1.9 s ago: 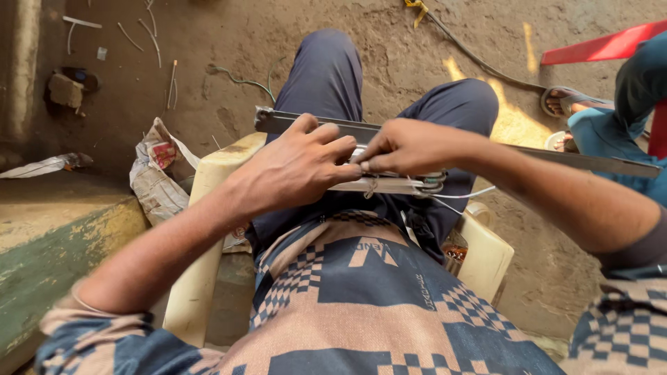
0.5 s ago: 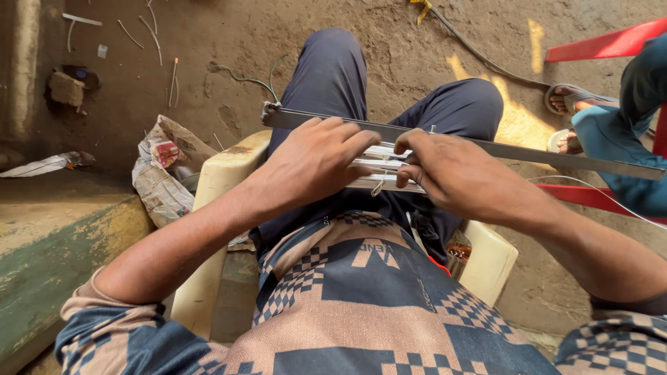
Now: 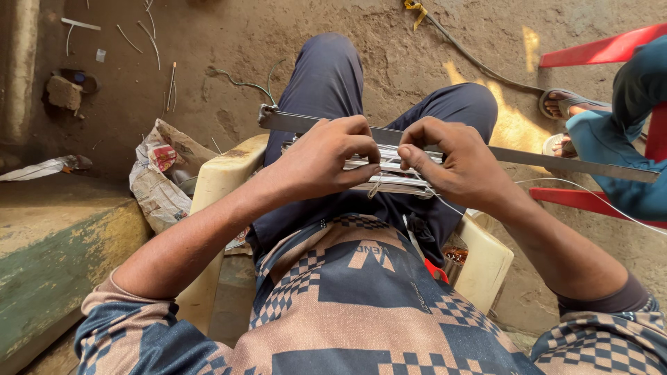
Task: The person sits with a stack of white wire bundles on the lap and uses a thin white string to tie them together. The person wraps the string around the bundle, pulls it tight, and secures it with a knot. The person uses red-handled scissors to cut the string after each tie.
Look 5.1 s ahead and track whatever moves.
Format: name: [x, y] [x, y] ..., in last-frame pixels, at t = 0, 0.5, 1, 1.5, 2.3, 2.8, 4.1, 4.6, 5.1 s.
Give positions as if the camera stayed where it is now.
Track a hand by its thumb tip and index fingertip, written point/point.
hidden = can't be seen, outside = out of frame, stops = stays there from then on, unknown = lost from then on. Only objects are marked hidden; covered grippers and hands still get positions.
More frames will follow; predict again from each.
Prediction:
stack of white wire bundles: [381, 169] [365, 169] [364, 169] [365, 167] [368, 169] [359, 171] [343, 165] [363, 181] [370, 181]
thin white string: [388, 162] [370, 157] [375, 163] [376, 142] [378, 155] [366, 157] hidden hidden hidden
left hand: [375, 171]/[372, 160] [359, 168]/[358, 155] [354, 162]/[351, 149] [345, 158]/[342, 150] [367, 164]/[367, 150] [360, 165]/[354, 153] [337, 171]/[331, 133] [358, 177]/[363, 165] [353, 182]/[361, 173]
right hand: [401, 152]/[404, 143] [381, 164]/[373, 142] [373, 153]/[377, 114] [386, 142]/[387, 127] [389, 151]/[392, 130] [373, 159]/[378, 138] [376, 160]/[356, 130] [384, 160]/[349, 100] [379, 163]/[345, 99]

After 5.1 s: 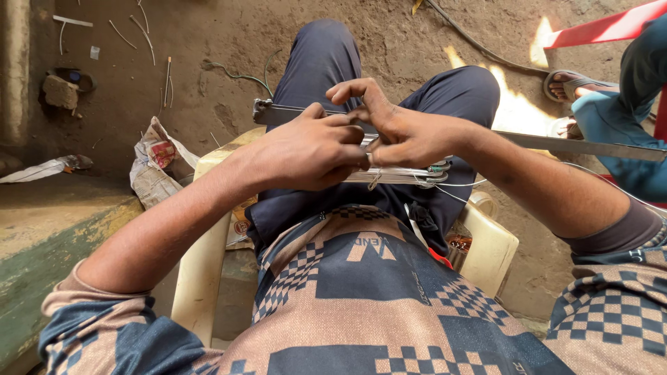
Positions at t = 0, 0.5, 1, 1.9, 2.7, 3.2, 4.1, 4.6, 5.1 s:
stack of white wire bundles: [367, 172] [383, 169] [373, 159] [368, 152] [351, 155] [352, 154] [350, 152] [347, 153] [345, 154]
thin white string: hidden hidden [411, 163] [411, 158] [385, 156] [369, 155] [371, 157] [373, 160] [374, 163]
left hand: [349, 174]/[357, 164] [356, 170]/[340, 170] [367, 220]/[345, 214] [338, 192]/[361, 165] [325, 193]/[353, 157] [331, 190]/[359, 162] [340, 189]/[359, 164] [342, 183]/[351, 169] [345, 184]/[351, 167]
right hand: [375, 153]/[338, 89] [378, 150]/[338, 92] [376, 153]/[332, 89] [368, 149]/[342, 85] [372, 166]/[366, 162] [379, 158]/[362, 147] [363, 142]/[363, 130] [361, 161]/[355, 148] [368, 155]/[357, 148]

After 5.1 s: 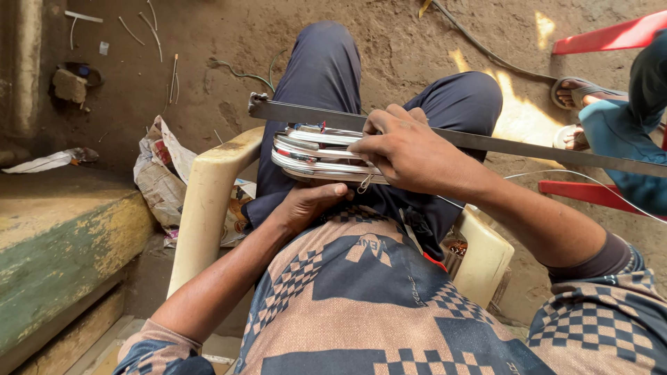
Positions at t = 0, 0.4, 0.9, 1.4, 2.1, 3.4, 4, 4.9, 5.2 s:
stack of white wire bundles: [342, 159] [337, 156] [335, 157] [353, 158] [355, 155] [384, 155] [393, 152] [389, 159] [384, 164]
thin white string: [371, 169] [368, 166] [365, 162] [361, 159] [367, 151] [393, 162] [399, 156] [396, 148] [388, 130]
left hand: [342, 188]/[350, 171] [344, 194]/[348, 172] [341, 198]/[346, 178] [210, 156]/[224, 156] [194, 77]/[188, 73] [363, 185]/[360, 175] [366, 177]/[362, 167] [383, 154]/[392, 135] [383, 150]/[387, 116]
right hand: [365, 161]/[354, 153] [362, 164]/[344, 158] [364, 163]/[351, 158] [371, 153]/[373, 146] [369, 151]/[370, 144] [407, 172]/[413, 168] [424, 172]/[423, 168] [405, 164]/[411, 150] [396, 140]/[404, 130]

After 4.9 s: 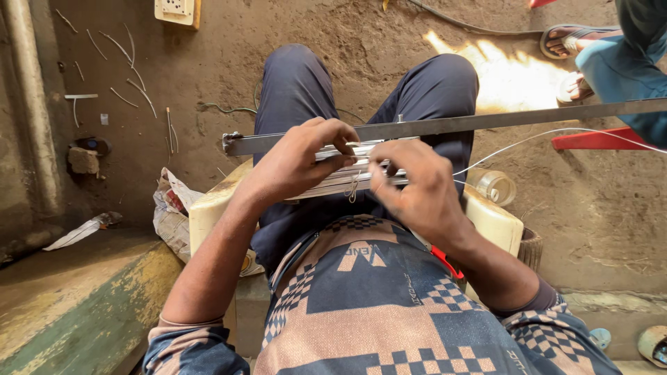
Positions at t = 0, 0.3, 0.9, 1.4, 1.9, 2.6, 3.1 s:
thin white string: [360, 156] [349, 141] [354, 166] [347, 164] [356, 163] [346, 161] [348, 169]
left hand: [350, 165]/[354, 144] [348, 161]/[342, 128] [344, 174]/[345, 157] [344, 169]/[344, 155] [347, 172]/[337, 157] [324, 133]/[313, 128] [350, 135]/[332, 140]
right hand: [370, 171]/[373, 155] [362, 147]/[369, 135] [365, 167]/[358, 167] [358, 170]/[357, 155] [367, 164]/[368, 156] [375, 193]/[376, 183] [382, 182]/[382, 204]

